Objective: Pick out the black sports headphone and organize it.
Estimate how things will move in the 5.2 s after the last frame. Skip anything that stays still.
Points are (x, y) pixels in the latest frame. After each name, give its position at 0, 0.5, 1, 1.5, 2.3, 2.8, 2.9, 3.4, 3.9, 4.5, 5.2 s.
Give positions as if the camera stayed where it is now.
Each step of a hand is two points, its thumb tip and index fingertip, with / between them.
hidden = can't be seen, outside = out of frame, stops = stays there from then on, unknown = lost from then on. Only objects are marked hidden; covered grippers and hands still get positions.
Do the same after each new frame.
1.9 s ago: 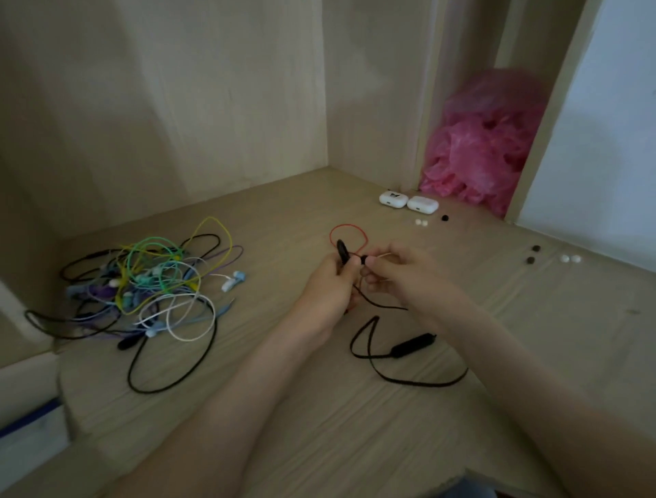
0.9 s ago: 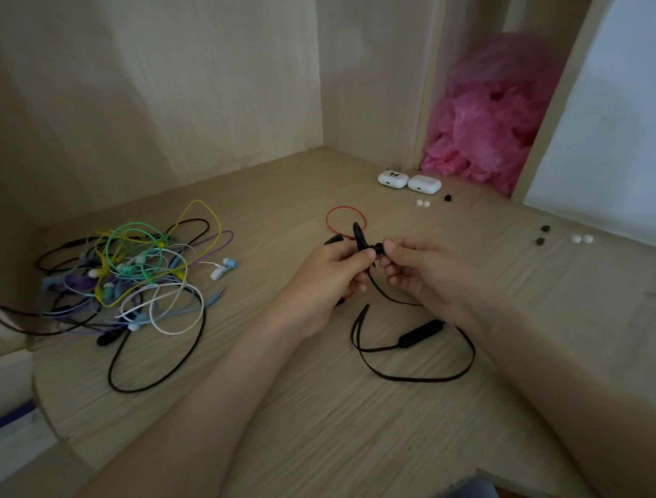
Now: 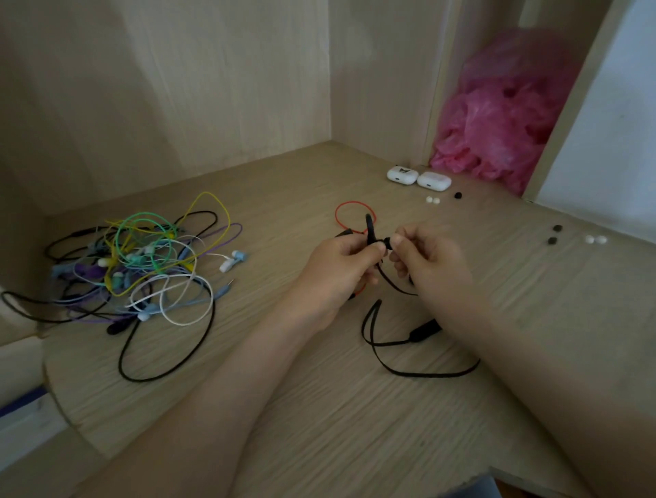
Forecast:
black sports headphone: (403, 293) (400, 298) (400, 297) (398, 298) (408, 303) (407, 305) (407, 306) (410, 298) (411, 300) (410, 302) (400, 303)
black ear tip: (387, 243) (390, 241) (387, 247) (387, 241) (392, 241) (392, 241) (393, 241) (396, 236) (398, 235) (395, 247) (386, 257)
left hand: (384, 244)/(394, 250) (384, 243)/(395, 247) (381, 245)/(388, 243) (382, 239)/(388, 242) (387, 244)/(390, 246) (390, 249)/(398, 247) (390, 248)/(398, 245) (387, 246)/(400, 241) (392, 247)/(403, 238) (389, 254)/(396, 252) (379, 257)/(385, 249)
right hand: (395, 234)/(385, 242) (395, 236)/(383, 244) (391, 240)/(386, 247) (392, 237)/(389, 242) (393, 242)/(383, 246) (395, 238)/(387, 243) (396, 239)/(388, 243) (397, 234)/(390, 242) (400, 235)/(393, 242) (398, 242)/(391, 249) (384, 250)/(388, 258)

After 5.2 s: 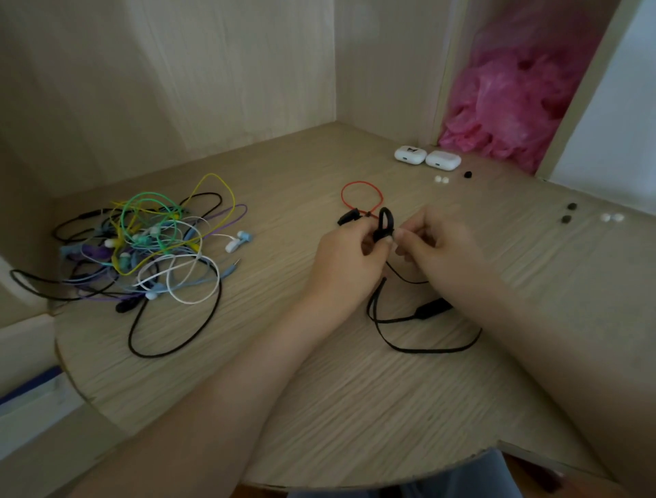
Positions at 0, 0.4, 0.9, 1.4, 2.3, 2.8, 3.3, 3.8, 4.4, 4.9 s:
black sports headphone: (407, 281) (411, 279) (412, 282) (410, 279) (411, 271) (424, 263) (450, 248) (461, 226) (449, 195) (416, 210)
black ear tip: (394, 235) (392, 222) (396, 226) (398, 227) hidden hidden hidden hidden hidden hidden
black ear tip: (467, 175) (467, 175) (467, 175) (467, 175) (467, 175) (467, 175) (467, 175) (468, 170) (469, 165) (426, 181)
left hand: (386, 235)/(392, 227) (388, 226)/(390, 219) (384, 235)/(382, 224) (383, 235)/(398, 225) (391, 218)/(385, 228) (395, 208)/(392, 208) (434, 187)/(429, 183) (459, 165)/(455, 162) (436, 163)/(431, 179) (395, 164)/(396, 171)
right hand: (392, 228)/(395, 236) (400, 217)/(396, 215) (398, 222)/(390, 222) (402, 218)/(392, 221) (411, 258)/(400, 240) (431, 202)/(432, 198) (460, 170)/(451, 188) (466, 159)/(448, 169) (465, 164)/(458, 167) (421, 190)/(416, 198)

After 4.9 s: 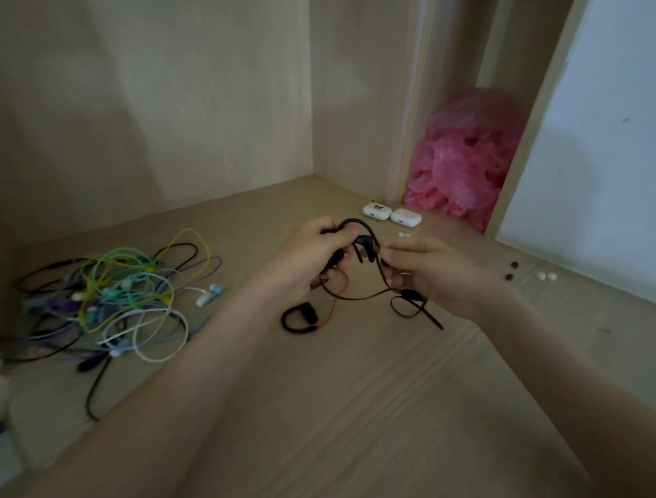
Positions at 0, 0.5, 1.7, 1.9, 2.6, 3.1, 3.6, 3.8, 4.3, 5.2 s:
black sports headphone: (374, 272) (351, 314) (347, 319) (343, 318) (343, 322) (345, 323) (348, 320) (348, 321) (345, 320) (342, 324)
black ear tip: (380, 249) (365, 290) (357, 282) (358, 281) (364, 288) (364, 288) (372, 282) (367, 286) (363, 286) (354, 292)
left hand: (356, 230)/(356, 238) (334, 267)/(326, 267) (350, 283)/(352, 295) (351, 279)/(351, 300) (358, 286)/(354, 311) (354, 292)/(353, 308) (353, 287)/(365, 297) (354, 290)/(362, 299) (352, 292)/(351, 299) (347, 290)/(348, 304)
right hand: (378, 255)/(373, 263) (362, 285)/(345, 287) (355, 287)/(349, 281) (359, 279)/(358, 275) (366, 281)/(359, 284) (364, 287)/(361, 295) (370, 279)/(369, 290) (367, 282)/(362, 292) (364, 282)/(362, 295) (357, 286)/(355, 293)

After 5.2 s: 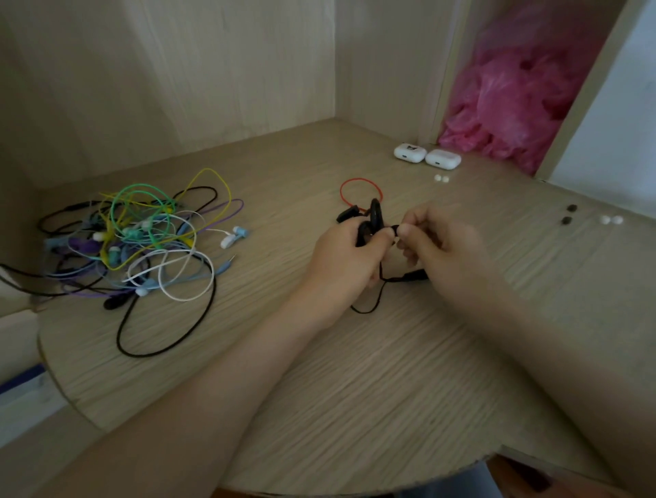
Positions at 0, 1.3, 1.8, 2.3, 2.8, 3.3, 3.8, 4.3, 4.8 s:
black ear tip: (396, 230) (401, 229) (397, 229) (396, 225) (401, 226) (404, 219) (402, 225) (404, 227) (393, 235)
left hand: (387, 228)/(386, 245) (391, 229)/(389, 242) (389, 226)/(385, 234) (391, 222)/(390, 227) (389, 224)/(396, 240) (390, 222)/(393, 238) (395, 231)/(398, 238) (394, 231)/(394, 239) (389, 230)/(389, 236)

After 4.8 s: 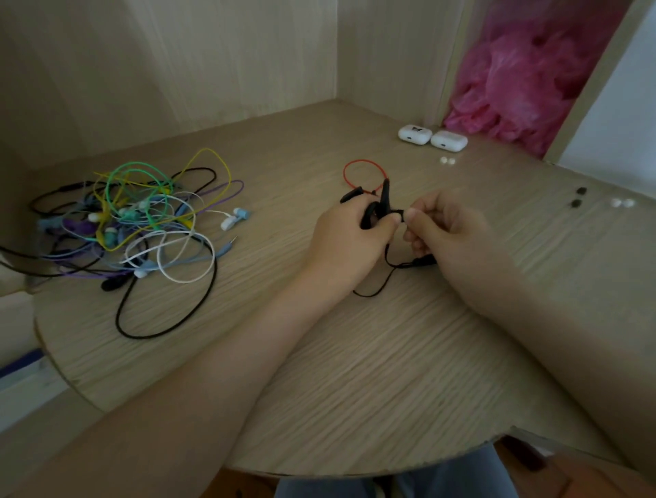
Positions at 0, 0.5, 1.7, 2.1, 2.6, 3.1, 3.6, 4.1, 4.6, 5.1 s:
black ear tip: (401, 216) (405, 203) (407, 207) (407, 216) (406, 221) (400, 229) (404, 220) stops
left hand: (397, 211)/(395, 217) (395, 202)/(403, 217) (396, 212)/(401, 220) (397, 218)/(397, 232) (397, 222)/(401, 237) (396, 223)/(404, 247) (400, 217)/(409, 233) (403, 214)/(405, 227) (396, 224)/(396, 227) (393, 222)/(390, 230)
right hand: (405, 207)/(405, 214) (409, 196)/(410, 191) (409, 199)/(405, 200) (411, 210)/(401, 212) (409, 217)/(402, 218) (398, 220)/(400, 224) (402, 218)/(395, 218) (405, 212)/(400, 212) stops

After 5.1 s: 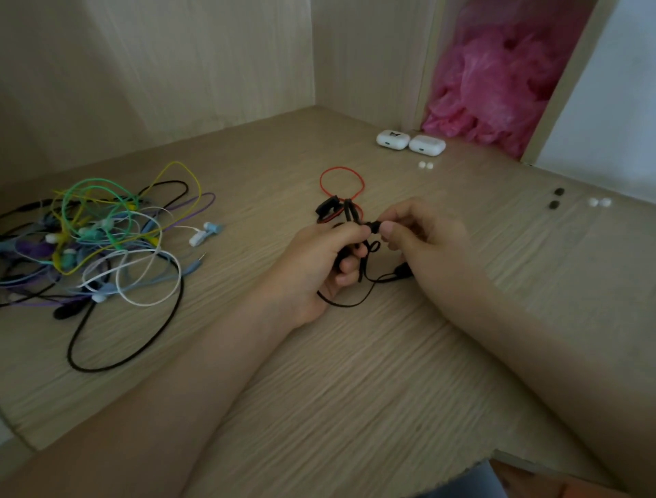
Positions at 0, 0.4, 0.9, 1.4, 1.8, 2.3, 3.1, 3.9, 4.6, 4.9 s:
left hand: (367, 232)/(363, 241) (370, 231)/(368, 240) (371, 228)/(369, 240) (374, 226)/(373, 241) (369, 232)/(368, 244) (373, 231)/(366, 238) (367, 228)/(373, 232) stops

